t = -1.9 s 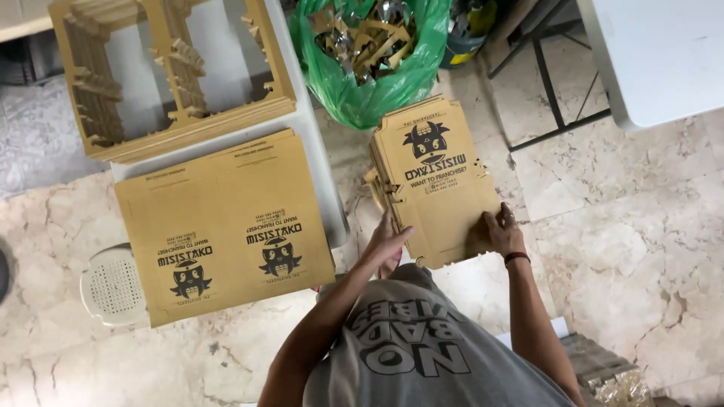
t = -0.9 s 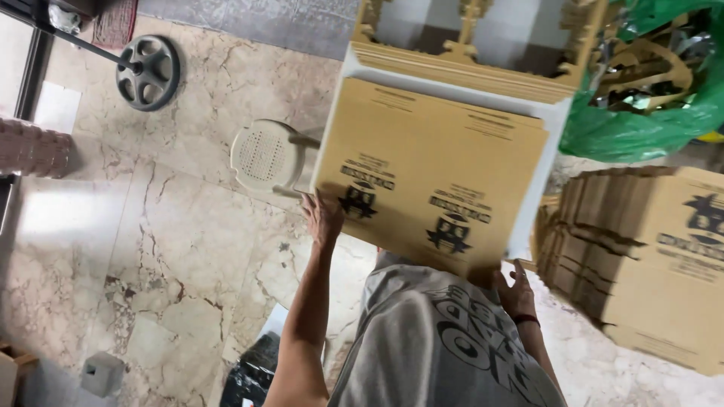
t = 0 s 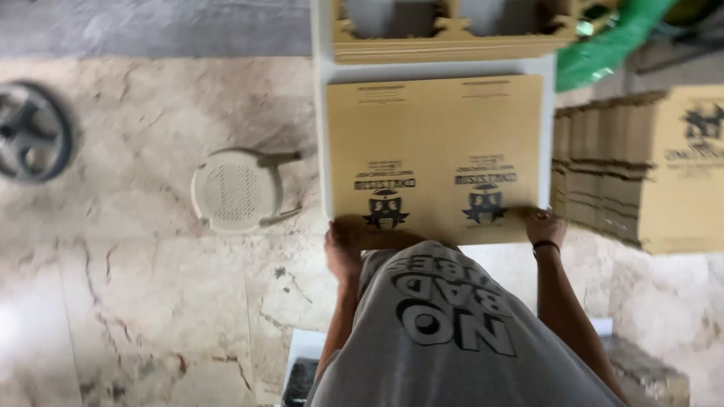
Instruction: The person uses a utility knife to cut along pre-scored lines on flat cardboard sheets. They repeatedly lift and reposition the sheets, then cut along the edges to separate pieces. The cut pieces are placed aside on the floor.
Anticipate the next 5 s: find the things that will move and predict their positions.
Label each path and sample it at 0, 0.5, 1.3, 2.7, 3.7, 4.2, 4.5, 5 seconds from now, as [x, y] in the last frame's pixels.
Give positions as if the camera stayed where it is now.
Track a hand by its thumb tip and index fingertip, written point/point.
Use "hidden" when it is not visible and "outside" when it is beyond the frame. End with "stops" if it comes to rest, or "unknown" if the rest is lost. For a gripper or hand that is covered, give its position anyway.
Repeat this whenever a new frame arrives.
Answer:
printed die-cut cardboard sheet: [436, 162] [440, 156] [443, 158] [454, 200] [455, 182] [478, 184] [487, 184] [487, 186]
stack of printed cardboard sheets: [436, 162] [473, 102] stops
left hand: [354, 236]/[331, 221] [350, 232]/[341, 221] [352, 233]/[350, 225] [353, 258]/[330, 241] [342, 125]/[346, 116] [486, 242]/[503, 203] [487, 262]/[510, 221] [483, 259]/[511, 222]
right hand: [525, 210]/[535, 213] [527, 209]/[535, 219] [525, 198]/[534, 221] [523, 242]/[523, 248] [521, 249]/[522, 251] [500, 261]/[503, 262] [496, 262]/[503, 272] [505, 260]/[502, 266]

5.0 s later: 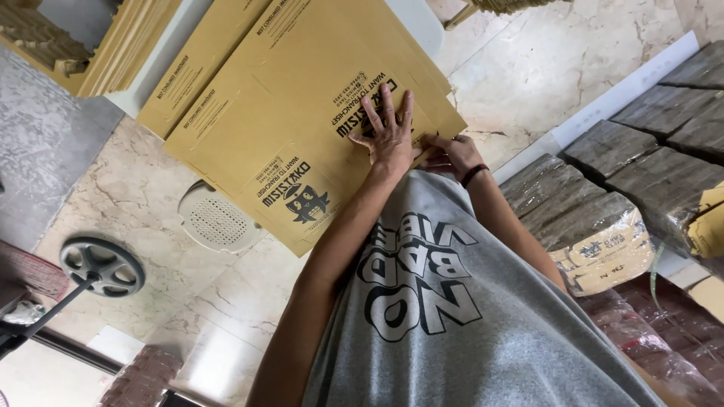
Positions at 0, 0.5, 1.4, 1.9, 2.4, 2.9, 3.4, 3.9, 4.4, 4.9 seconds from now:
printed die-cut cardboard sheet: [313, 110] [310, 106] [299, 113] [305, 113] [304, 112] [299, 111] [305, 122] [302, 118] [303, 115] [310, 126]
left hand: [411, 150]/[407, 94] [390, 142]/[407, 96] [391, 107]/[368, 33] [388, 47]/[320, 8] [386, 50]/[319, 8] [385, 73]/[336, 25] [370, 75]/[360, 22] [374, 68]/[377, 27] [337, 59]/[319, 28] [210, 122]/[186, 100]
right hand: [426, 141]/[431, 145] [424, 143]/[426, 158] [400, 99]/[415, 121] [401, 71]/[401, 90] [398, 59]/[399, 84] [403, 45]/[411, 70] [374, 38]/[401, 58] [360, 13]/[382, 42] [447, 43]/[455, 47] [381, 215]/[372, 199]

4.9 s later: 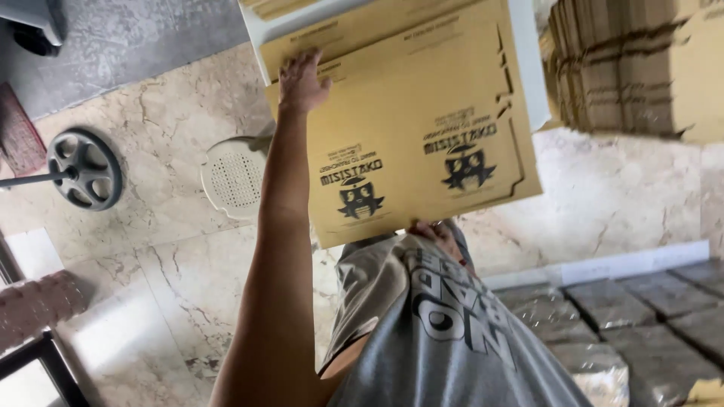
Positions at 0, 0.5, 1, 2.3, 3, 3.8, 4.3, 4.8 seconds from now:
printed die-cut cardboard sheet: [407, 130] [394, 141] [395, 147] [384, 161] [386, 128] [380, 131] [361, 132] [354, 137]
left hand: [329, 80]/[321, 52] [356, 182]/[358, 143] [392, 227]/[390, 169] [353, 224]/[353, 173] [320, 216]/[324, 221] [297, 191]/[320, 199] [298, 191]/[314, 201] [295, 176]/[315, 185]
right hand: [419, 243]/[419, 224] [372, 239]/[380, 241] [373, 233]/[382, 241] [334, 244]/[332, 257] [323, 204]/[343, 214] [305, 182]/[333, 192] [293, 179]/[321, 195] [295, 180]/[313, 197]

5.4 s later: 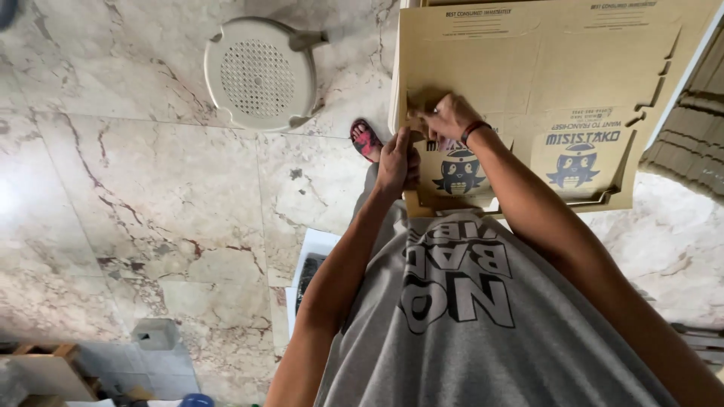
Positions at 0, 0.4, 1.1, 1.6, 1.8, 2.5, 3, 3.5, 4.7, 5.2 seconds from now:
printed die-cut cardboard sheet: [532, 107] [551, 100] [527, 105] [535, 101] [536, 105] [542, 98] [555, 100] [541, 103] [544, 109] [528, 101]
left hand: [404, 122]/[419, 140] [467, 114]/[468, 135] [415, 104]/[416, 114] [522, 93]/[514, 31] [513, 94]/[508, 24] [510, 98]/[509, 24] [505, 100]/[508, 26] [496, 116]/[499, 53] [487, 110]/[508, 52] [522, 144]/[501, 150]
right hand: [413, 117]/[429, 145] [426, 111]/[436, 120] [500, 169]/[530, 166] [513, 157]/[512, 170] [525, 154]/[513, 164] [531, 135]/[516, 151] [534, 129]/[523, 151] [530, 125]/[519, 148] [546, 131]/[535, 152] [547, 142]/[541, 161]

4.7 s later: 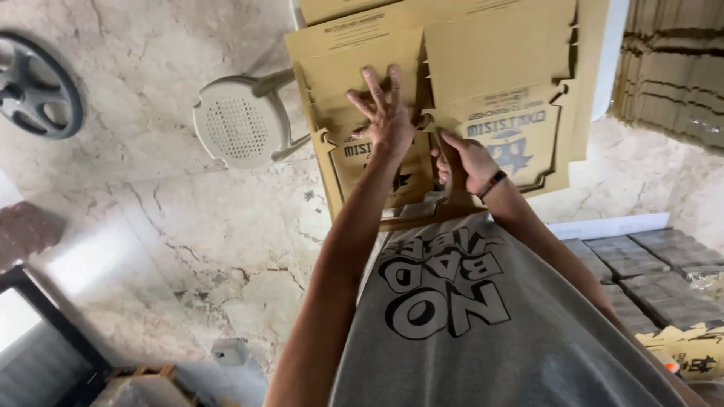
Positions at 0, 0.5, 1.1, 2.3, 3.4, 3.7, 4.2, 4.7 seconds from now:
printed die-cut cardboard sheet: [439, 111] [431, 104] [440, 104] [451, 108] [442, 112] [432, 110] [440, 150] [585, 153]
left hand: [394, 122]/[392, 66] [439, 145]/[431, 152] [456, 124]/[464, 139] [427, 105]/[445, 111] [431, 142]/[411, 157] [435, 29]/outside [481, 81]/[495, 43] [417, 153]/[418, 105]
right hand: [441, 133]/[435, 156] [449, 142]/[460, 158] [445, 121]/[479, 135] [445, 114]/[475, 133] [483, 175]/[495, 205] [478, 185]/[456, 191] [469, 202]/[463, 194] [692, 245]/outside

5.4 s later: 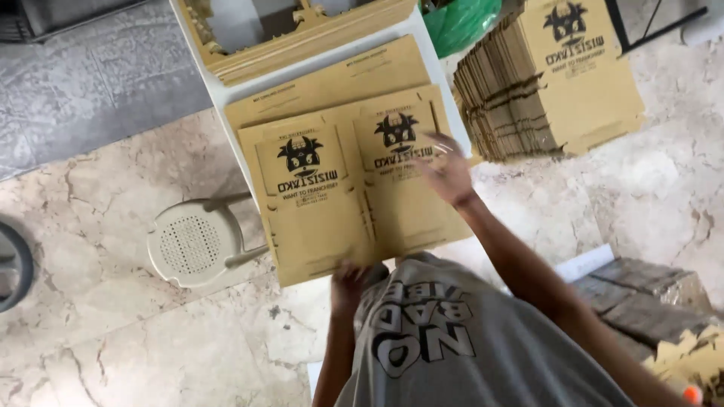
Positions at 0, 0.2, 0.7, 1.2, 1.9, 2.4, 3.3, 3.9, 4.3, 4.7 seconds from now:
printed die-cut cardboard sheet: [358, 184] [356, 190] [348, 163] [352, 159] [359, 153] [350, 155] [357, 153] [355, 159] [348, 171] [357, 169]
left hand: [351, 265]/[347, 257] [303, 277]/[289, 277] [297, 268]/[264, 266] [448, 195]/[423, 156] [445, 200]/[428, 154] [444, 205]/[432, 156] [440, 206]/[438, 161] [386, 209]/[423, 196] [381, 199]/[420, 209] [382, 201]/[422, 208]
right hand: [409, 166]/[422, 143] [459, 208]/[470, 210] [450, 198]/[450, 199] [454, 200]/[456, 198] [456, 198]/[459, 200] [455, 200]/[456, 200] [456, 187]/[470, 200] [411, 216]/[406, 231] [403, 218]/[397, 233] [408, 216]/[400, 235]

